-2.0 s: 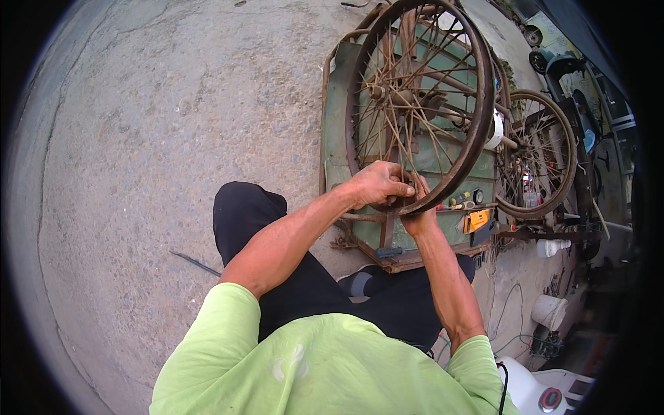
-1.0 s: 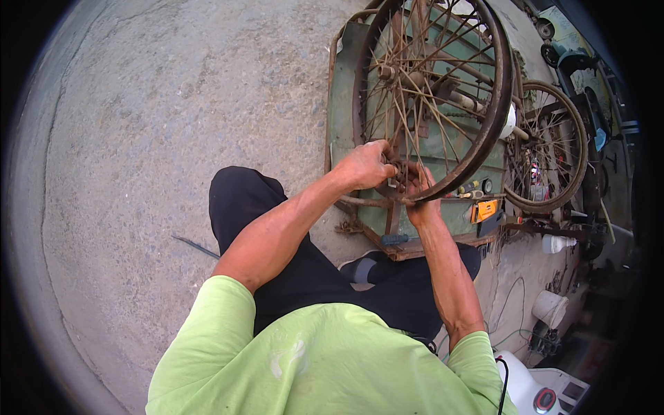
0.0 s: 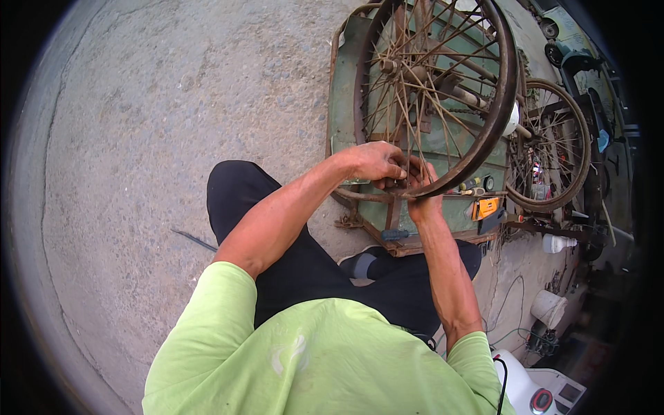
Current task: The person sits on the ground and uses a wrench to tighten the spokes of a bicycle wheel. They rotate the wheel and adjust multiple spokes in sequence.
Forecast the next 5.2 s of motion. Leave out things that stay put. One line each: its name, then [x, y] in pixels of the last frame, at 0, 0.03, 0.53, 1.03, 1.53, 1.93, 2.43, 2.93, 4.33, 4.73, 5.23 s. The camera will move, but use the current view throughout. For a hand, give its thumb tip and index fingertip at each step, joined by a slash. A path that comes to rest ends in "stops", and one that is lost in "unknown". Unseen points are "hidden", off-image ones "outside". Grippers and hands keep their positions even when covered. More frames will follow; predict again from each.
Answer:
rusty spoked wheel rim: [436, 87] [436, 87] [434, 85] [429, 79] stops
left hand: [406, 175]/[404, 169] [407, 175]/[406, 170] [417, 175]/[412, 179] [421, 173]/[421, 172] [417, 180]/[411, 179] [406, 176]/[393, 167] [398, 178]/[394, 176] [412, 182]/[402, 177] [415, 180]/[417, 172] [411, 181]/[408, 171] [413, 177]/[407, 162]
right hand: [426, 160]/[412, 157] [426, 160]/[412, 157] [434, 155]/[423, 150] [441, 147]/[429, 141] [426, 155]/[406, 152] [422, 152]/[405, 152] [415, 134]/[388, 141] [423, 132]/[392, 140] [449, 158]/[432, 152] [443, 161]/[422, 154] [437, 160]/[420, 155]

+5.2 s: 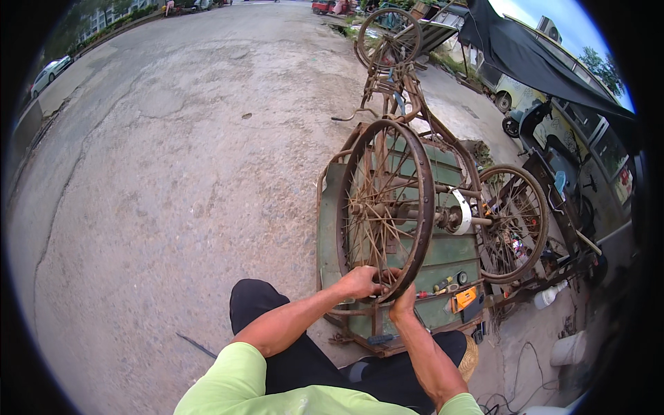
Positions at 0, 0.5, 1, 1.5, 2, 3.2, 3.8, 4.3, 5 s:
left hand: [385, 287]/[380, 278] [380, 282]/[380, 282] [381, 281]/[385, 275] [379, 278]/[385, 273] [381, 281]/[388, 274] [380, 274]/[379, 270] [367, 284]/[366, 283] [377, 282]/[370, 290] [385, 284]/[382, 284]
right hand: [402, 271]/[390, 270] [408, 269]/[395, 267] [412, 263]/[399, 263] [415, 263]/[399, 263] [419, 259]/[403, 260] [420, 261]/[401, 263] [417, 265]/[397, 268] [417, 262]/[397, 266] [429, 251]/[404, 257]

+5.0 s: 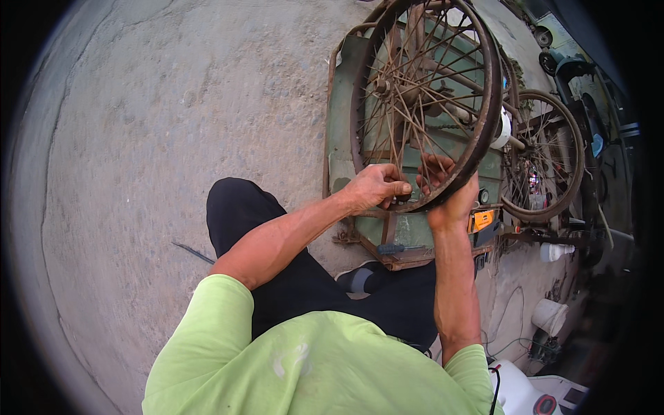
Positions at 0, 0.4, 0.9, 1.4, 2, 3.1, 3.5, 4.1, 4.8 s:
long metal box-end wrench: hidden hidden [428, 234] [428, 234] [428, 234] [428, 234] hidden hidden [432, 219]
left hand: [409, 188]/[404, 186] [408, 187]/[395, 188] [415, 184]/[400, 182] [399, 183]/[382, 173] [399, 181]/[388, 188] [411, 185]/[397, 196] [408, 191]/[393, 193] [405, 191]/[382, 188] [396, 190]/[372, 185]
right hand: [469, 159]/[438, 158] [463, 164]/[432, 158] [474, 157]/[439, 154] [451, 173]/[427, 165] [423, 142]/[405, 145] [412, 146]/[407, 153] [410, 150]/[406, 151] [422, 166]/[418, 165] [431, 230]/[437, 226]

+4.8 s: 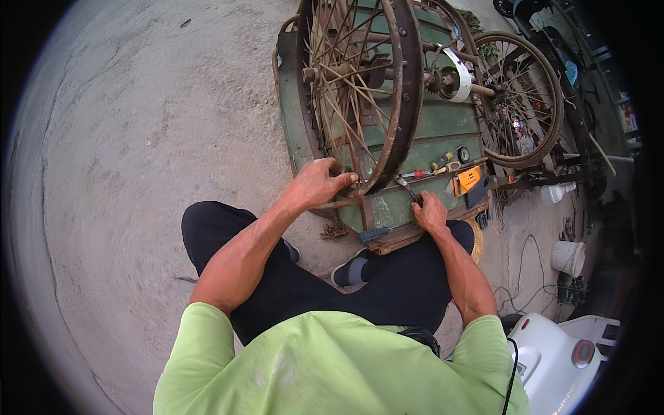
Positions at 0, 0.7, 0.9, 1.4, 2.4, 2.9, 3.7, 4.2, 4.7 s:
rusty spoked wheel rim: [359, 81] [319, 78] [324, 80] [326, 79] [324, 80] [319, 79] [337, 79] [343, 77] [342, 78]
small round spoke wrench: [352, 190] [353, 174] [354, 166] stops
long metal box-end wrench: [411, 193] [353, 112] [274, 121] [296, 131] [264, 132] [259, 122] [264, 140] [271, 130] [294, 140]
left hand: [355, 176]/[333, 177] [360, 170]/[372, 148] [316, 145]/[332, 151] [314, 137]/[320, 152] [298, 128]/[309, 143] [303, 120]/[314, 137] [297, 143]/[307, 156] [308, 141]/[314, 158] [321, 149]/[318, 166]
right hand: [414, 205]/[421, 199] [367, 127]/[377, 118] [366, 61]/[373, 48] [356, 50]/[356, 41] [356, 44]/[357, 36] [360, 73]/[361, 67] outside outside outside

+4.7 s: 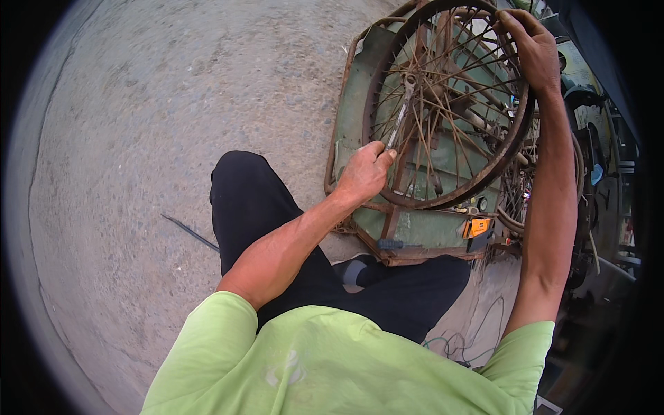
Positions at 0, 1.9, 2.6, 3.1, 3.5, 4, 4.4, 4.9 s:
long metal box-end wrench: [395, 133] [371, 130] [367, 130] [385, 129] [369, 122] [376, 99] [445, 225] [416, 223]
left hand: [392, 149]/[379, 163] [379, 145]/[377, 160] [379, 138]/[379, 153] [389, 136]/[384, 150] [377, 124]/[376, 140] [383, 122]/[380, 136] [407, 268]/[395, 264] [385, 248]/[370, 253]
right hand: [506, 20]/[498, 14] outside outside/[495, 1] outside/[495, 1] outside [500, 169]/[493, 160] [428, 213]/[423, 210] [423, 209]/[418, 205]

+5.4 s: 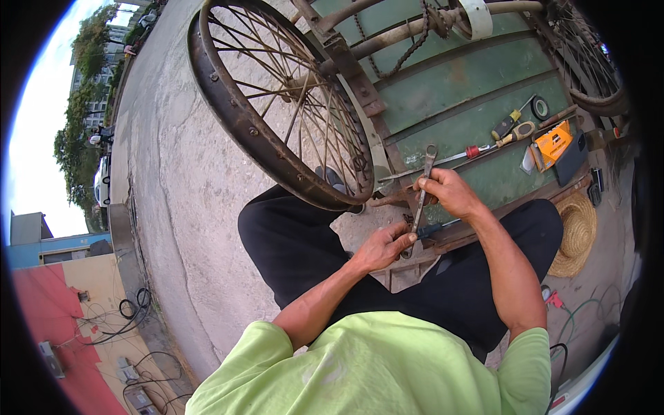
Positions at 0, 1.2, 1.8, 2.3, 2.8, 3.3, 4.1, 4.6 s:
rusty spoked wheel rim: [282, 102] [285, 103] [284, 101] [295, 93] [304, 87] stops
small round spoke wrench: [358, 164] hidden [362, 177] [368, 179] [366, 176] [363, 167] [368, 173] [364, 174]
long metal box-end wrench: [420, 202] [438, 172] hidden hidden hidden hidden hidden hidden
left hand: [414, 235]/[407, 240] [350, 216]/[350, 189] [352, 165]/[353, 166] [362, 168]/[364, 173] [361, 173]/[362, 176] [359, 172]/[359, 162] [357, 175]/[363, 162] [354, 176]/[359, 160]
right hand: [421, 183]/[416, 185] [388, 199]/[390, 171] [373, 192]/[376, 174] [390, 173]/[388, 157] [385, 161]/[382, 167] [390, 162]/[383, 168] [398, 163]/[390, 165] [391, 163]/[390, 167]

